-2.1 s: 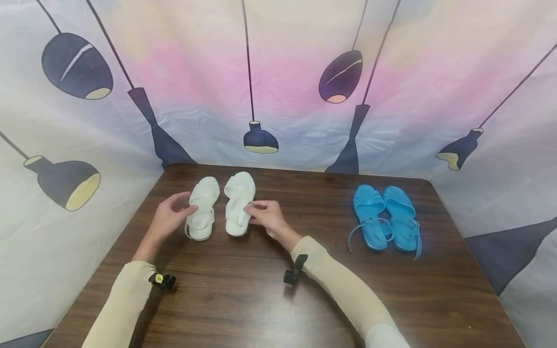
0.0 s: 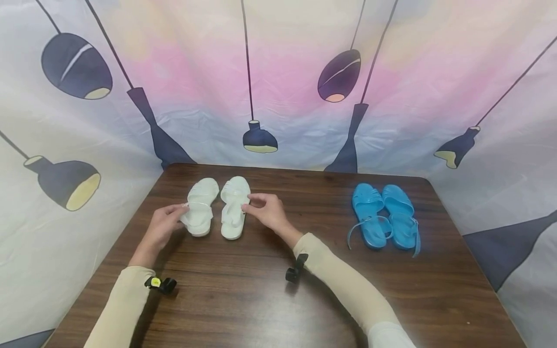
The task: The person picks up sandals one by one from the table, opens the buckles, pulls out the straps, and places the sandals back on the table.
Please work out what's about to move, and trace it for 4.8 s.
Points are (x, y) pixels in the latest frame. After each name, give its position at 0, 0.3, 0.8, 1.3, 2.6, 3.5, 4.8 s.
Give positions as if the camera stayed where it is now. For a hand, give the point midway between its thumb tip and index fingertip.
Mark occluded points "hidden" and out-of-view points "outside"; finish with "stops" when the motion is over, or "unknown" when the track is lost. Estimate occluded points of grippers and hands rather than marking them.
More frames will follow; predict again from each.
white sandal: (201, 207) (198, 202) (220, 191) (246, 191) (300, 223) (302, 232) (302, 233)
left hand: (179, 206) (174, 202) (196, 195) (223, 198) (283, 229) (287, 235) (277, 245)
right hand: (237, 201) (230, 200) (224, 199) (246, 202) (300, 234) (304, 238) (281, 239)

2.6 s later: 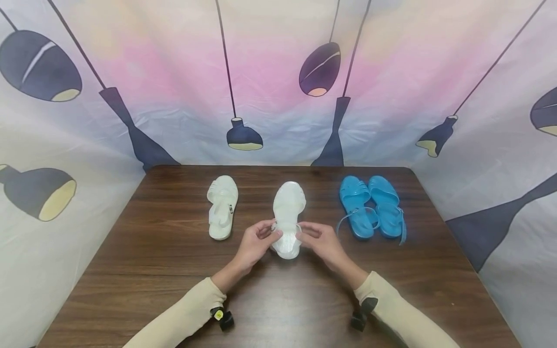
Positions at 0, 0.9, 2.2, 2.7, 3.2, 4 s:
left hand: (272, 227) (276, 233) (267, 243) (266, 248) (268, 246) (269, 240)
right hand: (289, 230) (293, 235) (270, 237) stops

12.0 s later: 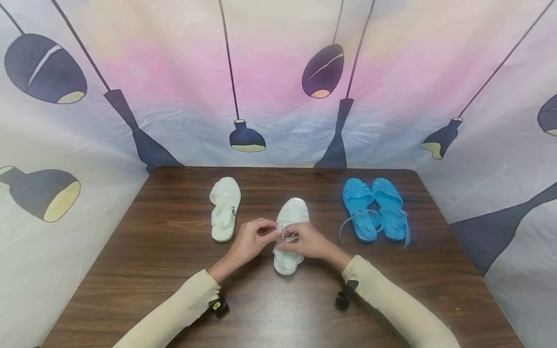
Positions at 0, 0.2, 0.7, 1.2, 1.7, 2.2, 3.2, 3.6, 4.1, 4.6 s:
left hand: (274, 232) (274, 230) (257, 241) (257, 250) (275, 238) (278, 242) stops
right hand: (273, 246) (273, 246) (272, 244) (275, 237) (279, 233) (281, 240) (287, 239) (278, 239) (279, 243) (286, 238)

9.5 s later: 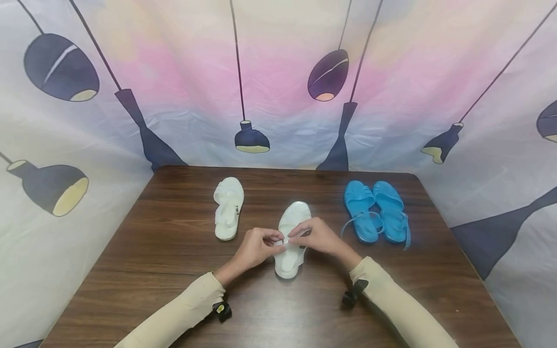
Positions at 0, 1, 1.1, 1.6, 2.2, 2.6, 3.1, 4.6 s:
right hand: (282, 240) (288, 238) (290, 238) (292, 237) (288, 224) (271, 222) (271, 225) (290, 250)

